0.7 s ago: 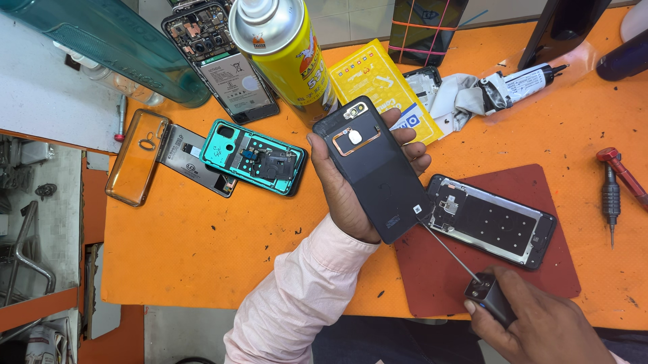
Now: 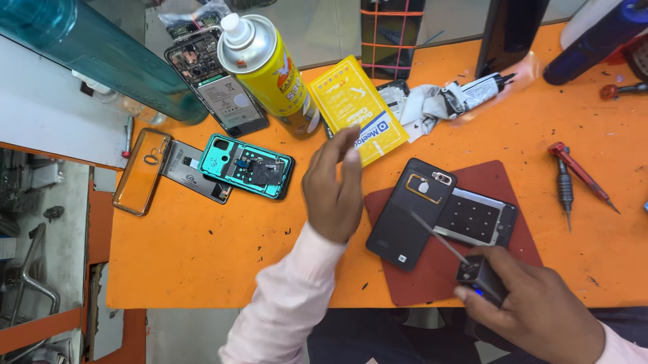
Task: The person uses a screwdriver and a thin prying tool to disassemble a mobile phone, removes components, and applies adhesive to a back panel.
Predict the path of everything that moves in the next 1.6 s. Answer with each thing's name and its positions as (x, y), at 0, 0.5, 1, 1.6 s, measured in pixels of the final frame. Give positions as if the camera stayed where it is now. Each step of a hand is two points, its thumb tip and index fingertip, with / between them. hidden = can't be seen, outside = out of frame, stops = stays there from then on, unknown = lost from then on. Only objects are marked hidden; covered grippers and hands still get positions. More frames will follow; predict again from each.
dark electric glue remover tool with thin metal rod: (479, 278) (455, 329) (463, 353) (453, 361)
left hand: (351, 149)/(352, 130) (374, 329)/(367, 313) (353, 316)/(347, 321) (294, 275)/(291, 281)
right hand: (464, 290)/(477, 256) (455, 361)/(454, 312) outside/(461, 328) outside/(460, 331)

